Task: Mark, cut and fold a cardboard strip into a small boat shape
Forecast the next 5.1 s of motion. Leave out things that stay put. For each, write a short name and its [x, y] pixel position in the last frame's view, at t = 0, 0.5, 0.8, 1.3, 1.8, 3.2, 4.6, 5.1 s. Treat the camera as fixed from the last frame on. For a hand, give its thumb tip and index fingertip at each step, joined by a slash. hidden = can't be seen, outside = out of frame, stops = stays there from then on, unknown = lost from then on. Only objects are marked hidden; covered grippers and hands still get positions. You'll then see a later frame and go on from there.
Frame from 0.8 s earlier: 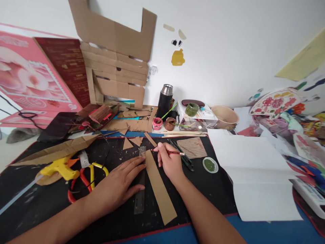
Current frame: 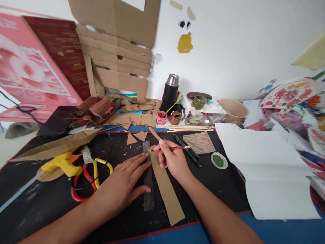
red pencil: [170, 148] [176, 145] [175, 145] [175, 146] [175, 146] [173, 146] [169, 149] [169, 149]
left hand: [149, 187]/[151, 163] [148, 186]/[151, 164] [147, 187]/[150, 165] [143, 185]/[152, 167] stops
right hand: [159, 138]/[155, 151] [167, 133]/[162, 145] [167, 133]/[162, 145] [165, 134]/[160, 147] [165, 134]/[160, 147] [162, 137]/[159, 148] [157, 142]/[157, 152] [159, 140]/[156, 151]

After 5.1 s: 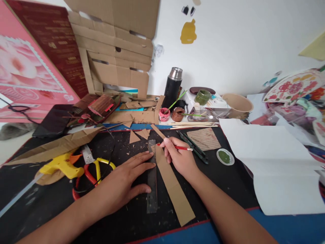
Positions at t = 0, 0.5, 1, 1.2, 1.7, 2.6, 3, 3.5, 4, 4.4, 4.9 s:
long cardboard strip: [172, 184] [172, 184] [172, 184] [172, 184] [172, 184] [172, 184] [172, 184] [164, 187] [158, 187] stops
clear plastic ruler: [152, 176] [152, 176] [152, 176] [152, 176] [151, 176] [152, 175] [154, 175] [153, 175] [144, 179] [143, 178] [151, 176]
red pencil: [175, 147] [174, 147] [175, 149] [175, 151] [175, 153] [177, 148] [182, 145] [185, 142] [182, 144] stops
left hand: [149, 185]/[156, 167] [149, 185]/[157, 167] [149, 185]/[156, 167] [149, 185]/[156, 167] [149, 186]/[156, 166] [150, 186]/[156, 167] [153, 186]/[157, 163] [171, 206]/[179, 188] [135, 180]/[158, 179] [138, 173]/[152, 178] [144, 176]/[157, 184]
right hand: [164, 137]/[161, 149] [164, 138]/[161, 149] [164, 139]/[161, 154] [164, 140]/[161, 157] [162, 142]/[160, 161] [167, 137]/[162, 152] [175, 132]/[167, 147] [178, 131]/[168, 144] [175, 133]/[166, 145] stops

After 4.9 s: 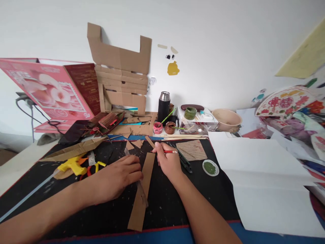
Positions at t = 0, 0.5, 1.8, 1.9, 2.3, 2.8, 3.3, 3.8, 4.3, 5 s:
clear plastic ruler: [137, 178] [148, 186] stops
left hand: [131, 177]/[141, 185] [145, 179]/[159, 181] [142, 183]/[152, 177] stops
right hand: [156, 142]/[153, 154] [157, 141]/[153, 152] [155, 142]/[152, 154] [155, 142]/[152, 154] [162, 137]/[157, 150] [160, 139]/[156, 150] [160, 139]/[156, 151] [159, 139]/[155, 151] [161, 139]/[158, 151] [163, 137]/[161, 149]

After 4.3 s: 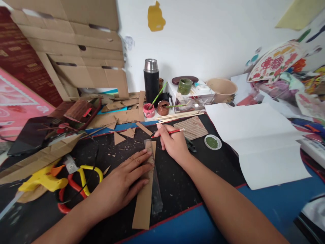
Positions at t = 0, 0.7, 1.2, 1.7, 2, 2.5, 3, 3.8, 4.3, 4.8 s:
red pencil: [168, 133] [169, 133] [176, 140] [174, 141] [173, 142] [172, 143] [171, 144] [170, 145] [172, 148] [176, 147]
right hand: [158, 123]/[155, 137] [160, 120]/[159, 135] [170, 128]/[164, 140] [166, 129]/[161, 142] [165, 130]/[160, 143] [162, 132]/[157, 144] [160, 133]/[157, 145] [159, 134]/[156, 147] [161, 137]/[160, 155] [165, 134]/[163, 152]

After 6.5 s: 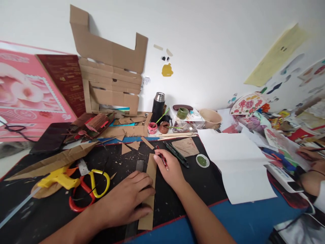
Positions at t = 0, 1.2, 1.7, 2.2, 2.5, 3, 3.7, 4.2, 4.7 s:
long cardboard strip: [149, 190] [148, 170] [152, 184] [160, 176] [161, 178] [159, 184] [154, 186] stops
red pencil: [162, 157] [177, 156] [166, 163] [174, 165] [175, 164] [174, 165] [176, 161] [172, 162] [172, 163]
left hand: [150, 206]/[155, 197] [111, 183]/[126, 176] [121, 163]/[129, 164] [141, 153]/[148, 145] [157, 156]/[150, 168] [159, 159]/[148, 170] [143, 174]/[139, 177] [132, 198]/[139, 196] [132, 205]/[136, 201]
right hand: [156, 155]/[154, 153] [170, 148]/[166, 153] [160, 156]/[153, 162] [154, 161]/[159, 169] [157, 157]/[161, 167] [157, 158]/[160, 169] [166, 151]/[163, 162] [162, 153]/[161, 163] [161, 154]/[160, 164]

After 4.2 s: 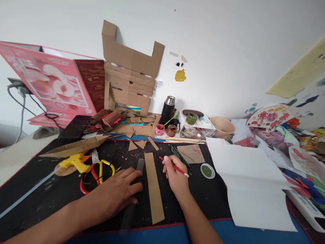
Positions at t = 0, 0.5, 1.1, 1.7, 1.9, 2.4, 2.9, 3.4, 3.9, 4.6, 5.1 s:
clear plastic ruler: [133, 197] [129, 198] [121, 201] [111, 210] [115, 206] [138, 192] [139, 188] [140, 187] stops
red pencil: [174, 167] [174, 168] [170, 169] [169, 170] [169, 171] [169, 172] [169, 173] [166, 169] [162, 173] [158, 175] [159, 175]
left hand: [132, 193]/[138, 193] [131, 201]/[135, 198] [133, 208]/[128, 202] [135, 210]/[121, 211] [139, 208]/[123, 212] [156, 214]/[147, 196] [136, 175]/[141, 173] [137, 183]/[144, 171] [137, 183]/[145, 172] [139, 184]/[147, 169] [138, 187]/[148, 176]
right hand: [165, 155]/[163, 166] [164, 156]/[162, 166] [161, 160]/[161, 170] [159, 161]/[159, 171] [158, 162]/[158, 172] [158, 161]/[159, 172] [157, 162]/[159, 173] [155, 162]/[156, 173] [152, 168]/[151, 167] [150, 172]/[148, 169] [150, 173]/[148, 169]

